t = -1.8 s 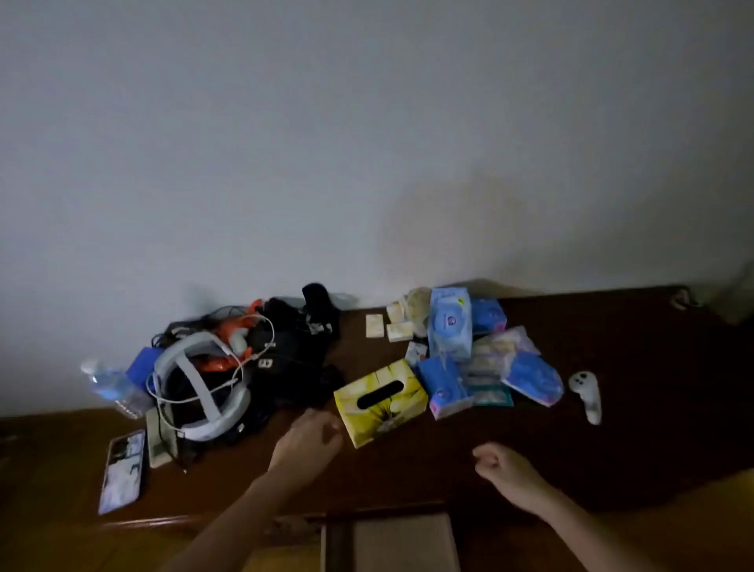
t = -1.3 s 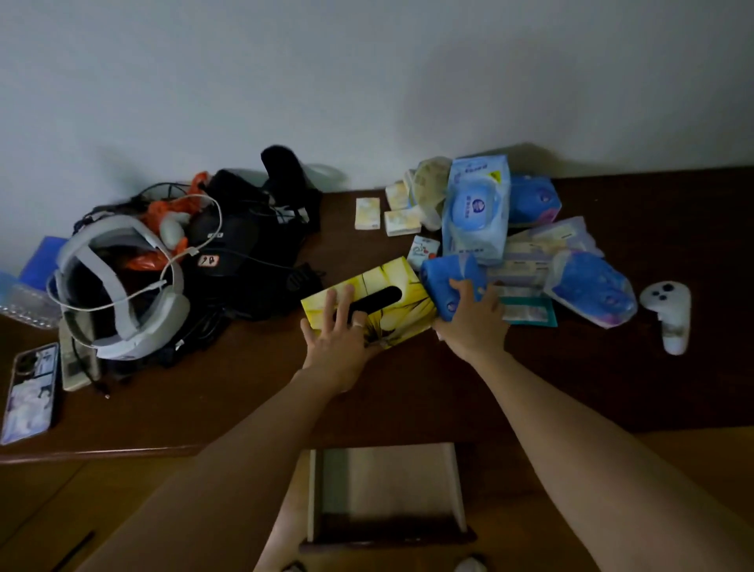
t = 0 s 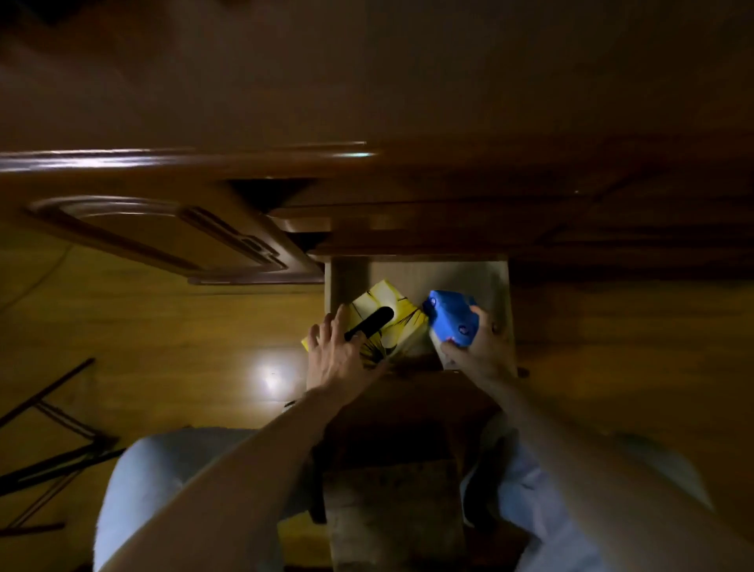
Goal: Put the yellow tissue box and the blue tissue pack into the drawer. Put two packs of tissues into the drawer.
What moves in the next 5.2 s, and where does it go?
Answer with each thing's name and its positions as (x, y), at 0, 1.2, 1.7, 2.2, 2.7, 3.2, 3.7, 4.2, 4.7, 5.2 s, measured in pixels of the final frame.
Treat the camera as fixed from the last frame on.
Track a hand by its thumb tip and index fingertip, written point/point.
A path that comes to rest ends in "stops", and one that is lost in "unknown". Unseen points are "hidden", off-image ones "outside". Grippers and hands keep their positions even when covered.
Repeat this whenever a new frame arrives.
yellow tissue box: (370, 323) (385, 331) (385, 333) (364, 331) stops
blue rectangular tissue pack: (452, 322) (437, 351) (443, 346) (427, 330) (420, 335) (404, 340) (407, 351) stops
left hand: (388, 361)/(362, 333) (388, 357)/(373, 327) (369, 359)/(377, 327) (380, 353)/(362, 352) (367, 354)/(361, 343) (366, 356)/(358, 350) (371, 285)/(363, 245) outside outside outside
right hand: (443, 344)/(475, 310) (433, 355)/(457, 326) (437, 354)/(460, 330) (417, 338)/(443, 311) (412, 331)/(435, 301) (397, 339)/(408, 306) (449, 266)/(436, 252) (583, 56)/(589, 16) outside outside

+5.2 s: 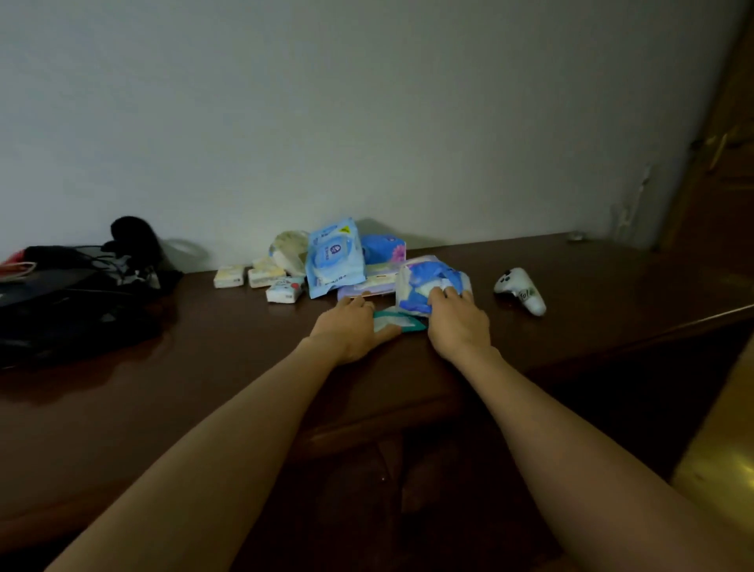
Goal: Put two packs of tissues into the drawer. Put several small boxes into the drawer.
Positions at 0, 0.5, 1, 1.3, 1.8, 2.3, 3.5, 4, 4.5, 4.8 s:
teal and white wipes pack: (396, 321) (167, 491) outside outside outside outside outside outside stops
crumpled blue tissue pack: (432, 285) (292, 480) outside outside outside outside outside stops
left hand: (399, 325)/(370, 314) (165, 513)/(141, 463) outside outside outside outside outside outside (180, 383)/(190, 366) (218, 293)/(225, 273)
right hand: (432, 313)/(434, 301) (320, 539)/(311, 526) outside outside outside outside outside outside (275, 390)/(268, 373) (261, 318)/(256, 295)

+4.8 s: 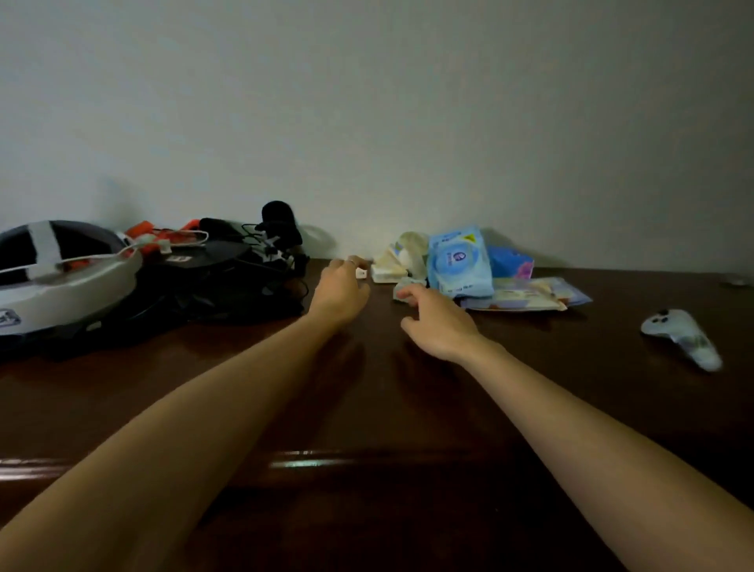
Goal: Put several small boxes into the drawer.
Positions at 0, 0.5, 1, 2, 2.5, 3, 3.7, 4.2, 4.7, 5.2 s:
small red and blue patterned pack: (408, 290) (400, 249) (398, 268) (393, 321) (424, 443) outside outside outside outside outside
small pale tissue pack: hidden hidden (379, 271) (386, 310) (396, 425) outside outside outside hidden hidden
small cream tissue pack: (388, 271) (393, 268) (379, 308) (347, 356) outside outside outside outside outside outside
small cream tissue pack: hidden hidden (361, 290) (316, 338) (313, 532) outside outside stops
small cream tissue pack: (357, 271) (358, 261) (330, 289) hidden hidden hidden hidden hidden hidden hidden
left hand: (359, 285)/(365, 267) (397, 269)/(388, 266) (381, 304)/(358, 298) (362, 369)/(333, 338) outside/(335, 500) outside outside outside outside outside
right hand: (400, 318)/(395, 293) (398, 274)/(406, 249) (413, 303)/(392, 293) (374, 337)/(387, 318) (418, 449)/(416, 419) outside outside outside outside outside

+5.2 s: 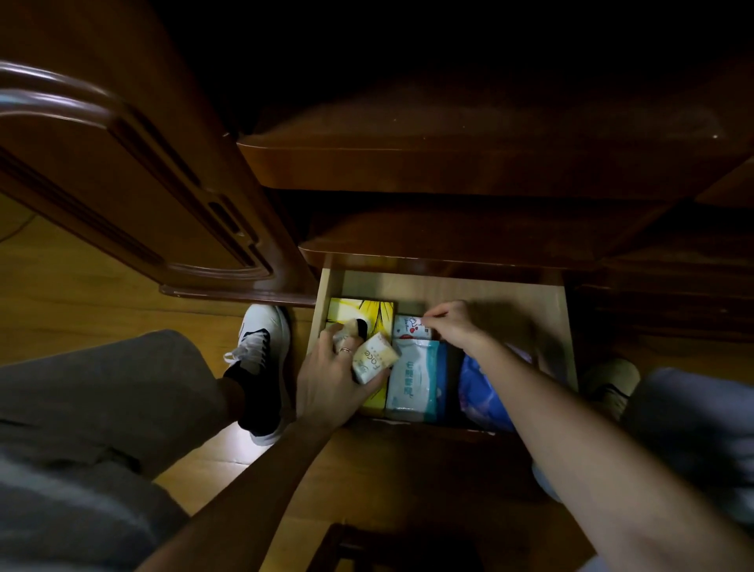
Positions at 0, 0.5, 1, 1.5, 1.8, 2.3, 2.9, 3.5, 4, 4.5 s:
small cream tissue pack: (373, 357) (416, 322) (428, 317) (412, 325) stops
small cream tissue pack: (345, 335) (357, 318) (356, 325) (348, 320) (415, 306) (455, 315) (446, 329) (453, 345) hidden hidden
small cream tissue pack: hidden hidden hidden (367, 326) (375, 330) (363, 336) (389, 341) (453, 317) (445, 324) (445, 325)
left hand: (387, 368)/(355, 338) (409, 362)/(372, 325) (351, 337)/(347, 324) (359, 324)/(345, 317) (391, 328)/(382, 311) (369, 322)/(345, 318) (386, 322)/(371, 310) (388, 349)/(380, 329) (390, 355)/(379, 331) (388, 362)/(378, 336)
right hand: (424, 325)/(426, 320) (425, 315)/(423, 306) (440, 316)/(441, 305) (416, 307)/(424, 296) (429, 304)/(429, 301) (464, 324)/(469, 319) (446, 309)/(453, 320) (458, 322)/(464, 321) (452, 337)/(463, 327) (442, 335)/(455, 298)

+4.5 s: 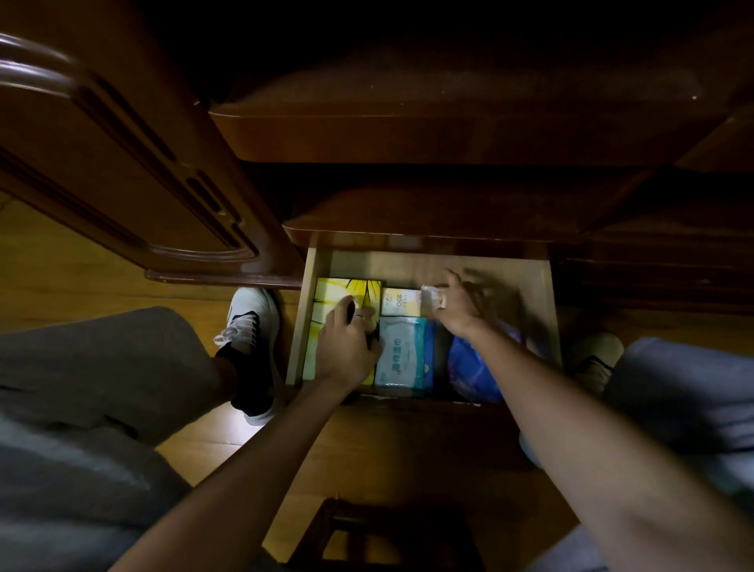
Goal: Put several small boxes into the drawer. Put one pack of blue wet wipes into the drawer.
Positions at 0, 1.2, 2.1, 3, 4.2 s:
light blue wet wipes pack: hidden hidden hidden outside (362, 329)
left hand: (377, 338)/(367, 313) (401, 337)/(389, 318) outside outside (331, 322)/(312, 319)
right hand: (431, 311)/(443, 275) (430, 348)/(425, 316) unknown

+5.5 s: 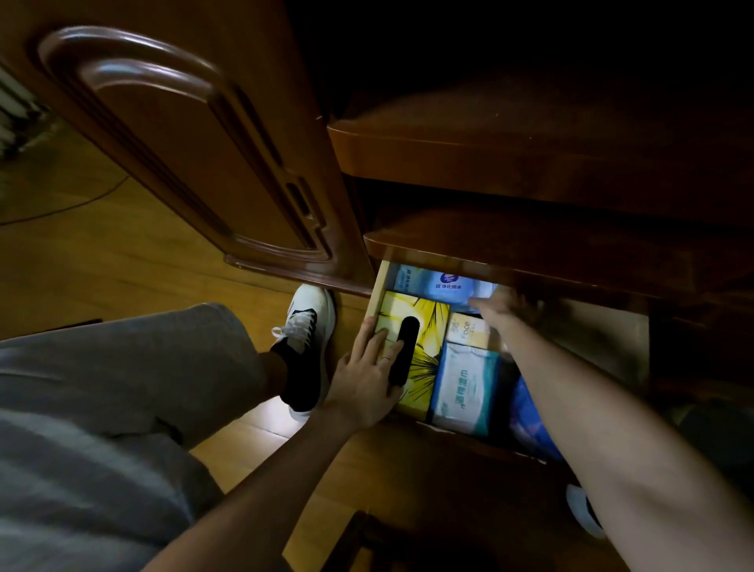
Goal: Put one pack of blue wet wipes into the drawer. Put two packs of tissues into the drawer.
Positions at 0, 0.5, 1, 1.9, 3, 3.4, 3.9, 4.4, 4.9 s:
flat pastel wipes pack: outside outside outside outside hidden hidden (421, 355) (456, 320) (452, 286)
flat pastel wipes pack: outside outside outside outside hidden hidden (340, 324) (372, 346) (381, 346)
left hand: (402, 382)/(396, 335) (403, 378)/(396, 334) (447, 343)/(446, 314) outside outside unknown
right hand: (466, 297)/(491, 294) (488, 299)/(498, 291) (517, 355)/(516, 331) unknown

